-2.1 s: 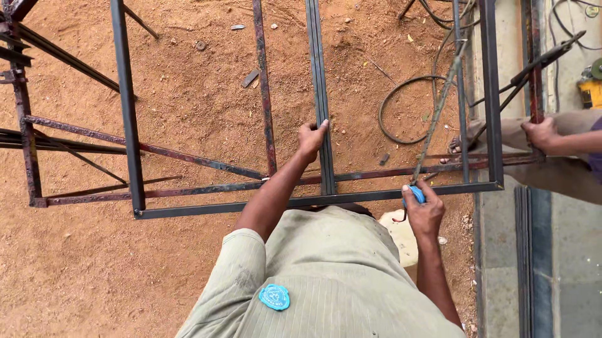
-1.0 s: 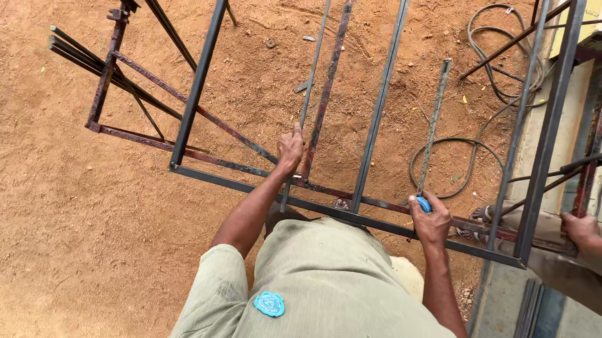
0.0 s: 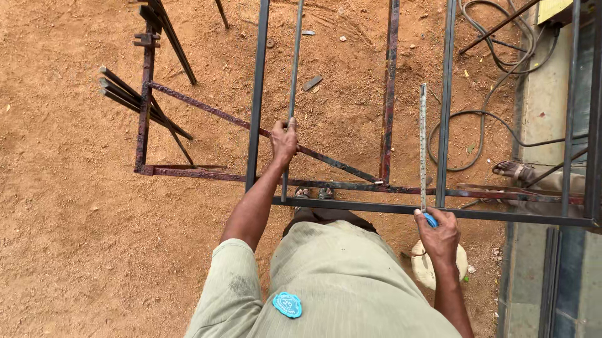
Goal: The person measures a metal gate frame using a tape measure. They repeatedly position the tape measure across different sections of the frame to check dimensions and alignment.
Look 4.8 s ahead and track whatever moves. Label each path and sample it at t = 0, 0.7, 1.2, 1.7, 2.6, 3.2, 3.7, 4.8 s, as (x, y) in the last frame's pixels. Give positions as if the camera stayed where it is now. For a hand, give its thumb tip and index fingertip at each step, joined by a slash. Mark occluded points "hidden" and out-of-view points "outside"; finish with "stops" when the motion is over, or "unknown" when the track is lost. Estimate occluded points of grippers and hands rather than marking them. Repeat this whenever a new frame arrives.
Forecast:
blue tape measure: (430, 219) (430, 204) (411, 186) (379, 188) stops
thin gray metal rod: (293, 89) (286, 100) (281, 123) (291, 130) (294, 136) stops
left hand: (292, 120)/(290, 127) (284, 117)/(290, 125) (289, 127)/(280, 132) (295, 121)/(290, 126) (295, 119)/(295, 107) (293, 119)/(293, 111) (293, 119)/(294, 111) (296, 121)/(295, 117)
right hand: (417, 215)/(427, 211) (417, 204)/(425, 196) (400, 194)/(399, 186) (372, 195)/(370, 190) (375, 201)/(370, 197) stops

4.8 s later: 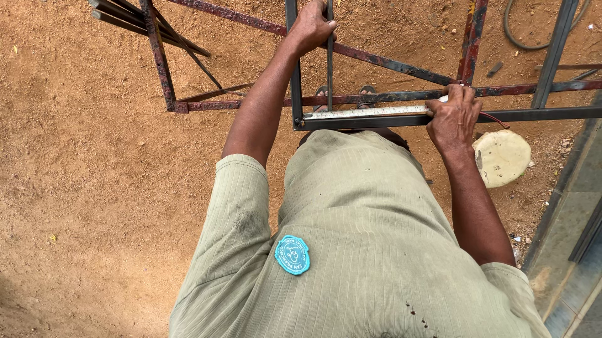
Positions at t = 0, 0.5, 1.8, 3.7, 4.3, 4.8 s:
blue tape measure: (443, 100) (444, 100) (443, 99) hidden outside outside
thin gray metal rod: (330, 42) (330, 41) (331, 37) outside outside outside
left hand: (331, 21)/(329, 15) (330, 21)/(329, 16) (331, 20)/(327, 12) outside outside outside

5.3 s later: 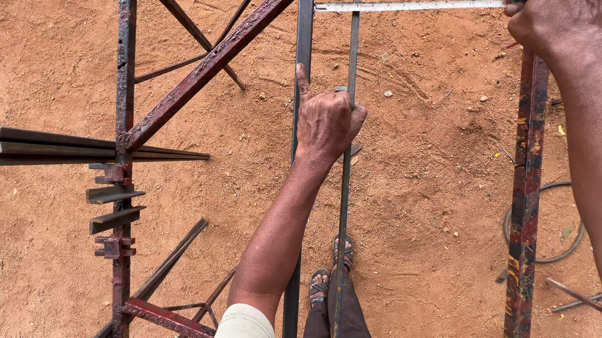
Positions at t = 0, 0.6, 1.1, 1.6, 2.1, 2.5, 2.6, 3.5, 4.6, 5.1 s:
blue tape measure: (514, 4) outside outside outside outside outside outside outside outside outside
thin gray metal rod: (346, 161) (347, 161) (357, 128) (366, 110) (370, 110) (368, 108) (367, 106) (420, 240) outside outside
thin gray metal rod: outside outside outside outside outside outside outside outside (517, 317) (464, 287)
left hand: (362, 101)/(346, 113) (359, 97)/(346, 111) (357, 100)/(344, 112) (356, 101)/(346, 114) (360, 100)/(347, 114) (363, 102)/(348, 112) (361, 101)/(348, 110) (387, 178)/(374, 155) (466, 317)/(452, 309) (433, 300)/(432, 298)
right hand: (517, 13)/(522, 20) (524, 9)/(531, 13) (518, 17)/(513, 5) (515, 16)/(512, 6) (507, 19)/(508, 8) (509, 15)/(507, 4) (510, 14)/(509, 4) outside outside outside

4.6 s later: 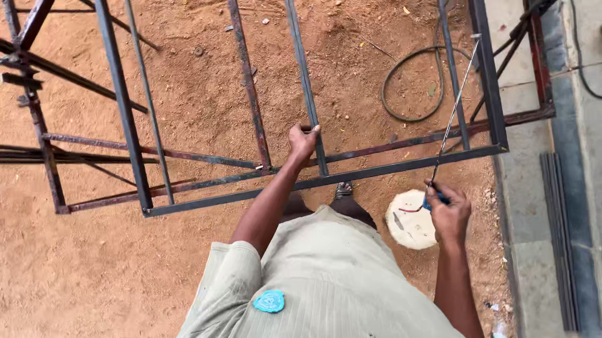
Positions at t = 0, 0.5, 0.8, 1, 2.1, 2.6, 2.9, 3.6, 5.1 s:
blue tape measure: (435, 199) (438, 189) (439, 189) (437, 185) (503, 157) (484, 150) (482, 151) (473, 147) (477, 128)
thin gray metal rod: (306, 84) (290, 91) (296, 91) (300, 94) (253, 129) stops
left hand: (319, 128)/(313, 130) (301, 131)/(305, 132) (304, 133)/(304, 126) (307, 128)/(304, 122) (190, 184)/(199, 186) (191, 188)/(195, 192) (188, 191)/(191, 194) stops
right hand: (430, 191)/(432, 180) (426, 184)/(429, 172) (429, 183)/(434, 171) (426, 182)/(432, 170) (490, 153)/(487, 146) (488, 144)/(486, 132) (497, 143)/(496, 134) (498, 140)/(496, 135) (468, 139)/(462, 137)

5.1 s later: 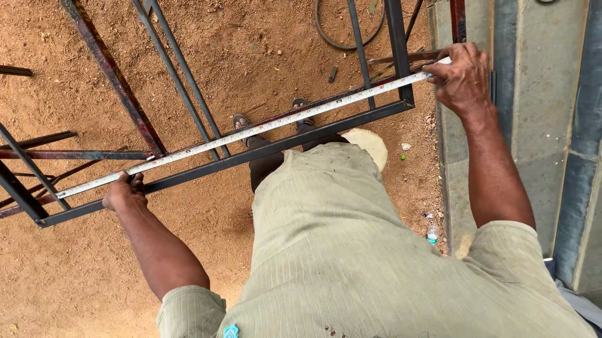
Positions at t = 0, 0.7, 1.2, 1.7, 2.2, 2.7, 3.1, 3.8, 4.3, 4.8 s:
blue tape measure: (443, 65) (405, 79) (414, 76) (396, 78) (400, 81) (398, 82) (397, 80) (397, 83) (382, 90) (372, 94)
left hand: (122, 173)/(126, 177) (122, 166)/(129, 170) (136, 157)/(140, 164) (125, 165)/(131, 167) (120, 175)/(127, 176) (120, 174)/(128, 177) stops
right hand: (431, 77)/(426, 74) (410, 81)/(396, 87) (411, 87)/(406, 88) (400, 82)/(397, 81) (398, 87)/(390, 92) (397, 89)/(389, 92) (398, 89)/(389, 93) (391, 97)/(383, 91) (376, 104)/(368, 97) (367, 105)/(360, 100)

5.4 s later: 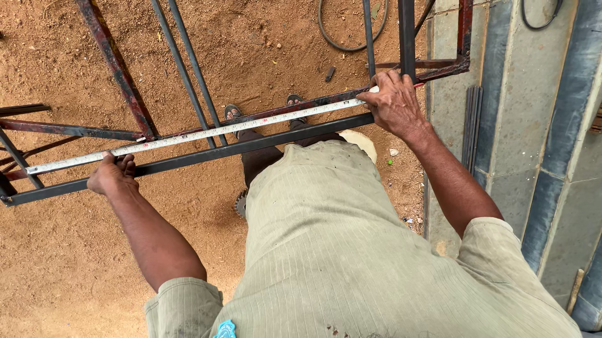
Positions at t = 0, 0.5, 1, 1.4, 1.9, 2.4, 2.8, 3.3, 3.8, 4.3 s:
blue tape measure: (373, 91) (375, 90) (377, 88) (377, 86) (376, 85) (376, 86) (376, 85) (376, 84) (372, 84) (332, 94)
left hand: (105, 154)/(114, 157) (108, 155)/(113, 156) (106, 155)/(112, 155) (103, 151)/(110, 153) (105, 153)/(110, 151) (105, 153)/(110, 152) (105, 152)/(111, 153) (107, 154)/(111, 153) (107, 155)/(110, 157) (203, 113)/(209, 118)
right hand: (369, 102)/(360, 99) (369, 98)/(361, 97) (369, 97)/(361, 95) (369, 97)/(361, 93) (368, 97)/(361, 93) (370, 98)/(362, 93) (370, 98)/(362, 92) (370, 97)/(363, 91) (366, 96)/(362, 90) (331, 101)/(326, 90)

